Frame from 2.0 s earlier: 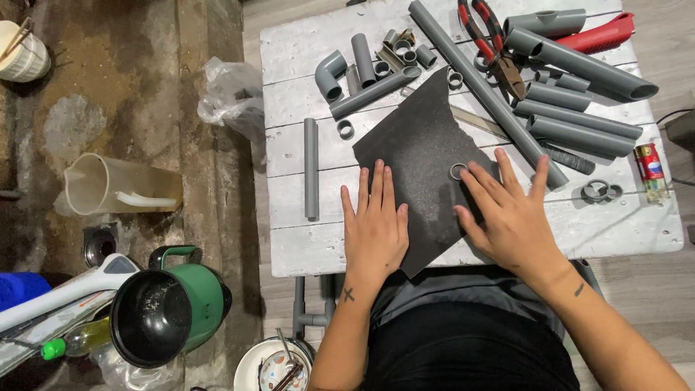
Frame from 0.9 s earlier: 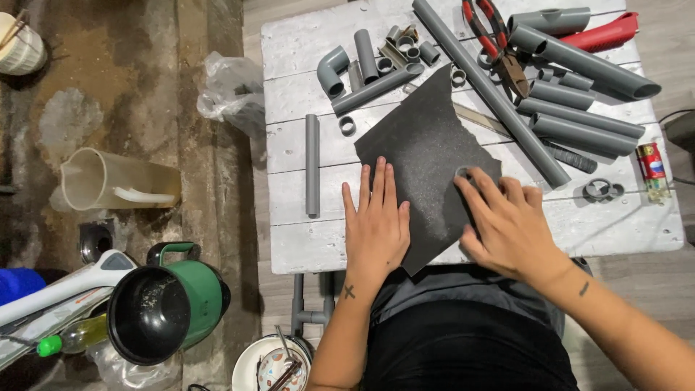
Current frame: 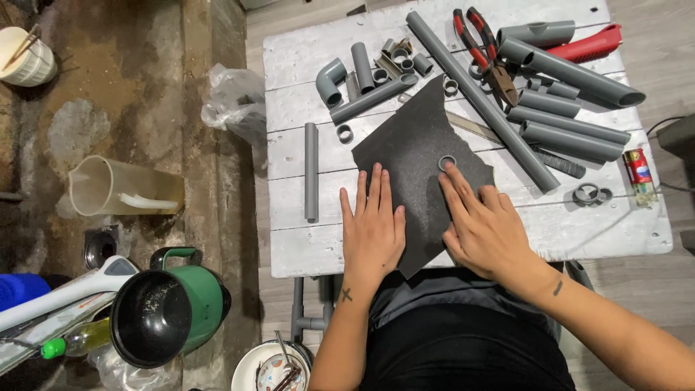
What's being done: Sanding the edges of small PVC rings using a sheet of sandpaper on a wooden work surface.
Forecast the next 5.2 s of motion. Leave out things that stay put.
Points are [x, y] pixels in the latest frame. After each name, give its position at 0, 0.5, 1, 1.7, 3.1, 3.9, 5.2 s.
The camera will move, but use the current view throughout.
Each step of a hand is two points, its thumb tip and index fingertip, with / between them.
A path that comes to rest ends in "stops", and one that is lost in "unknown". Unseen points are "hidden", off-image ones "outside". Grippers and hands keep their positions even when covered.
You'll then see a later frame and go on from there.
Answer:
small gray PVC ring: [447, 164] [450, 169] [449, 178] [439, 170] hidden hidden [444, 224]
left hand: [401, 206]/[386, 173] [401, 206]/[387, 172] [400, 206]/[386, 172] [400, 206]/[385, 173] [393, 220]/[373, 185] [399, 218]/[380, 180] [413, 225]/[414, 198]
right hand: [453, 222]/[441, 172] [447, 223]/[447, 167] [454, 228]/[449, 174] [453, 215]/[441, 165] [447, 256]/[435, 201] [418, 221]/[401, 177] [450, 244]/[470, 231]

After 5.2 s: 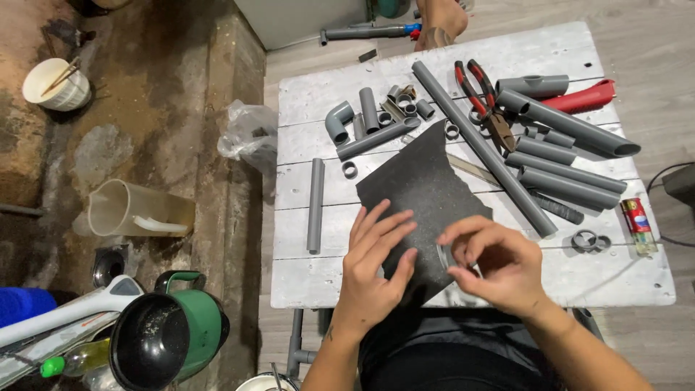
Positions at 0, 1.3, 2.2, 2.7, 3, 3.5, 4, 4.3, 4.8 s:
small gray PVC ring: [445, 255] [431, 241] [444, 221] [459, 212] [463, 228] [453, 238] [443, 230] [438, 225] [428, 218]
small gray PVC ring: [452, 131] [452, 131] [452, 131] [456, 130] [465, 148] stops
left hand: [415, 254]/[417, 228] [424, 246]/[423, 236] [437, 248]/[399, 207] [416, 244]/[397, 204] [404, 253]/[397, 207] [411, 238]/[389, 198] stops
right hand: [451, 275]/[470, 264] [445, 256]/[445, 244] [447, 270]/[441, 222] [476, 260]/[472, 221] [477, 273]/[463, 228] [462, 290]/[453, 240] [434, 284]/[421, 239] [442, 236]/[432, 202] [439, 249]/[430, 212]

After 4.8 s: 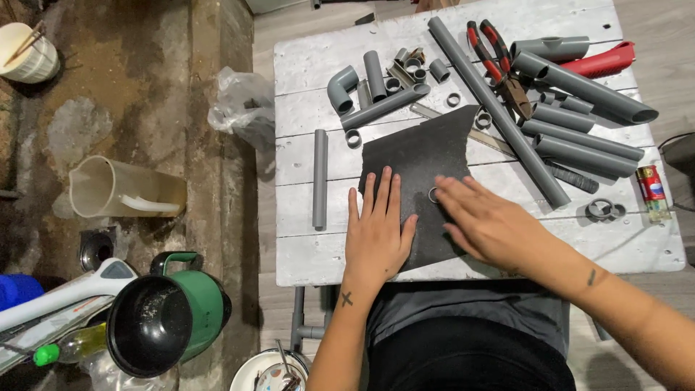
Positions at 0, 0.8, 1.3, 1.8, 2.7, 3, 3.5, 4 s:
small gray PVC ring: [435, 194] hidden hidden hidden hidden [436, 215] [439, 202] [440, 204]
right hand: [447, 226]/[438, 189] [429, 250]/[437, 202] [428, 272]/[432, 221] [433, 274]/[440, 215] [435, 259]/[436, 214] [439, 227]/[438, 219] [453, 238]/[451, 204] [439, 244]/[437, 209]

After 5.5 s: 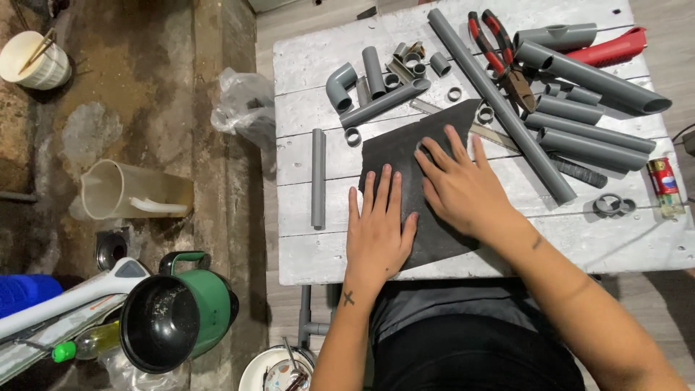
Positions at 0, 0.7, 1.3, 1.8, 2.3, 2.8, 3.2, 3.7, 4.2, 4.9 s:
small gray PVC ring: [422, 150] [444, 184] [450, 191] hidden hidden hidden hidden hidden [427, 201] hidden
left hand: [415, 212]/[398, 175] [412, 208]/[390, 169] [393, 209]/[378, 176] [389, 205]/[378, 175] [389, 205]/[380, 174] stops
right hand: [427, 180]/[418, 152] [442, 230]/[441, 191] [440, 245]/[451, 192] [431, 212]/[430, 176] [433, 241]/[438, 201] [414, 264]/[413, 221] [404, 272]/[399, 229] [431, 223]/[429, 183] [439, 234]/[429, 198] [430, 271]/[421, 212]

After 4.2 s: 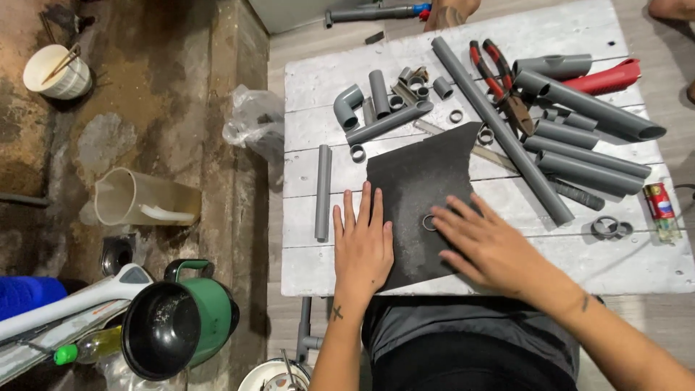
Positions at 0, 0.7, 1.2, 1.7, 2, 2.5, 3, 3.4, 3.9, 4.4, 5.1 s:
right hand: [441, 256]/[432, 220] [431, 292]/[424, 233] [426, 290]/[427, 221] [443, 262]/[452, 205] [434, 234]/[435, 191] [440, 262]/[454, 205] [406, 297]/[404, 243] [414, 284]/[415, 234] [415, 251]/[424, 203] [425, 249]/[438, 200] [438, 296]/[459, 240]

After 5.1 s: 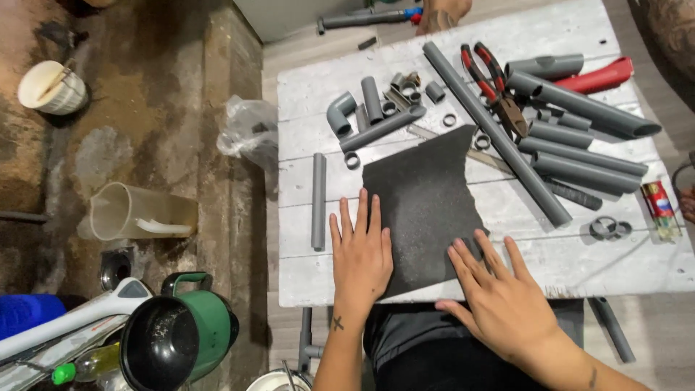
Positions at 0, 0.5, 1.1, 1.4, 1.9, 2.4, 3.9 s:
right hand: [436, 307]/[456, 248] [414, 301]/[432, 245] [410, 305]/[416, 242] [445, 266]/[464, 212] [444, 271]/[462, 212] [443, 261]/[457, 208] [438, 326]/[450, 262]

